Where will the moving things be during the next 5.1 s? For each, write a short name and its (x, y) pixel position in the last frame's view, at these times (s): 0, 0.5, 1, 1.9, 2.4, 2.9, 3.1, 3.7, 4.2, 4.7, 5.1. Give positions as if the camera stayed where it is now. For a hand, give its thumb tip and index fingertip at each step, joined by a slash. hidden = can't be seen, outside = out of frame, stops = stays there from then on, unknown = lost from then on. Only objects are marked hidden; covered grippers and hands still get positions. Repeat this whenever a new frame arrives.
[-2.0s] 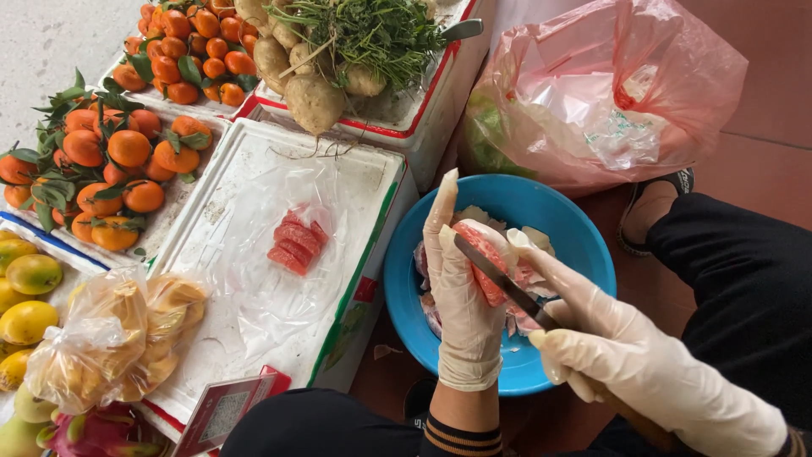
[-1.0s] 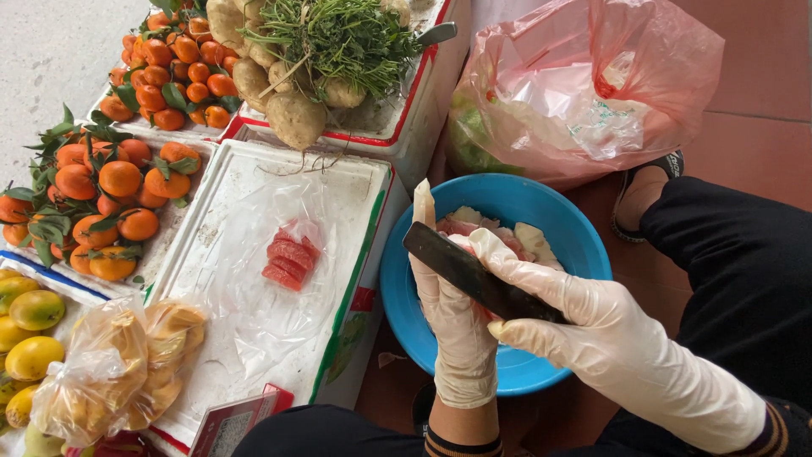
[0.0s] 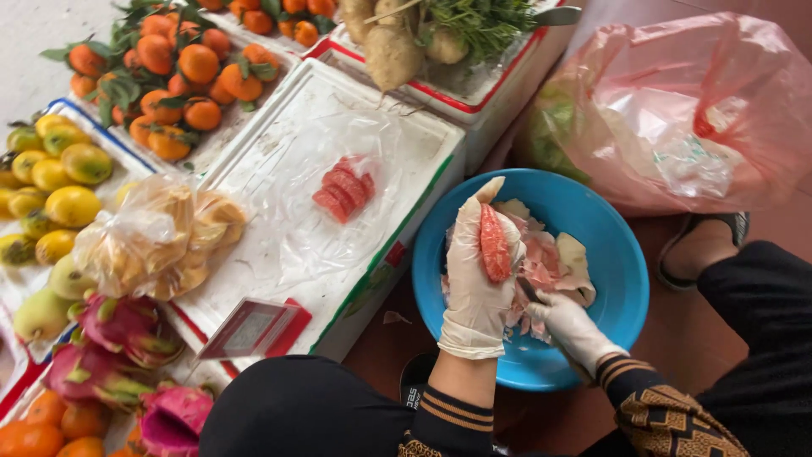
knife with wooden handle: (548, 320) (535, 330) (535, 330) (535, 330) (527, 322) (535, 329) (544, 320) (554, 296) (557, 278) (589, 279) (546, 331)
peeled pink pomelo segment: (494, 242) (436, 255) (384, 202) (311, 220) stops
pomelo segment with white membrane: hidden hidden hidden hidden hidden hidden hidden hidden (486, 226) (499, 206) (465, 234)
left hand: (478, 207)/(494, 186) (412, 210)/(420, 202) (350, 227)/(356, 208) (424, 234)/(438, 221) (463, 223)/(476, 225) (328, 228)/(347, 213) (448, 217)/(457, 218) (479, 235)/(467, 239) (492, 229)/(481, 213) (484, 176)/(494, 164) (446, 206)/(456, 193)
right hand: (528, 309)/(527, 279) (556, 275)/(549, 269) (376, 206)/(378, 183) (299, 198)/(294, 183) (518, 337)/(508, 297) (524, 330)/(529, 307) (527, 328)/(535, 283) (551, 281)/(548, 273) (553, 270)/(539, 243) (602, 253)/(554, 221) (536, 351)/(529, 262)

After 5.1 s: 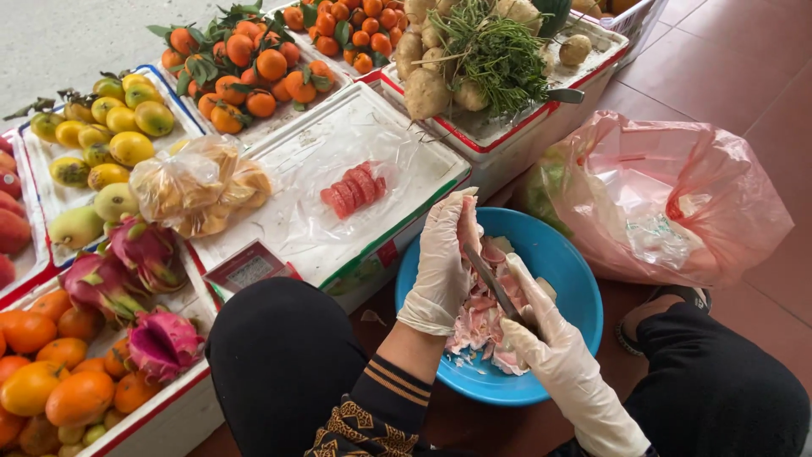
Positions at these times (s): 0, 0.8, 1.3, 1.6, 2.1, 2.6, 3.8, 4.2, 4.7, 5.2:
knife with wooden handle: (518, 320) (532, 300) (516, 289) (522, 285) (606, 266) (536, 313) (535, 298) (538, 287) (587, 267) (592, 262)
pomelo segment with white membrane: (468, 228) (498, 248) (498, 253) (505, 265) (500, 261) (488, 251) (510, 271) (515, 280) (527, 278) (523, 299)
left hand: (458, 202)/(468, 196) (487, 219)/(509, 213) (494, 220)/(512, 220) (515, 229)/(523, 231) (501, 231)/(524, 233) (481, 221)/(504, 221) (513, 239)/(523, 241) (525, 243)/(530, 243) (531, 247)/(553, 246) (545, 263)/(557, 273)
right hand: (507, 335)/(515, 262) (523, 323)/(526, 252) (507, 314)/(510, 246) (516, 301)/(521, 259) (602, 280)/(589, 261) (521, 336)/(532, 262) (522, 317)/(531, 255) (532, 305)/(539, 258) (590, 267)/(576, 256) (591, 252)/(589, 245)

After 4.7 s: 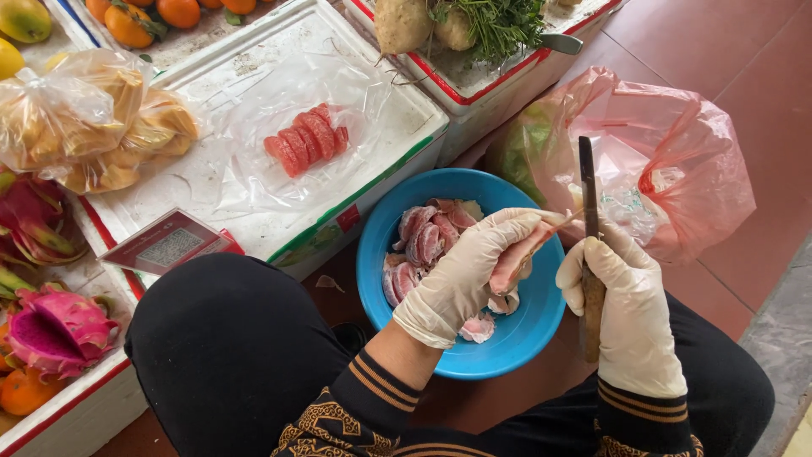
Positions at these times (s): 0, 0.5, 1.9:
knife with wooden handle: (591, 248) (586, 237) (524, 375)
pomelo segment with white membrane: (520, 255) (519, 283) (550, 289)
left hand: (529, 220)/(554, 220) (550, 243)/(561, 255) (562, 247)/(588, 260)
right hand: (594, 246)/(576, 232) (585, 225)/(582, 216) (561, 283)/(557, 276)

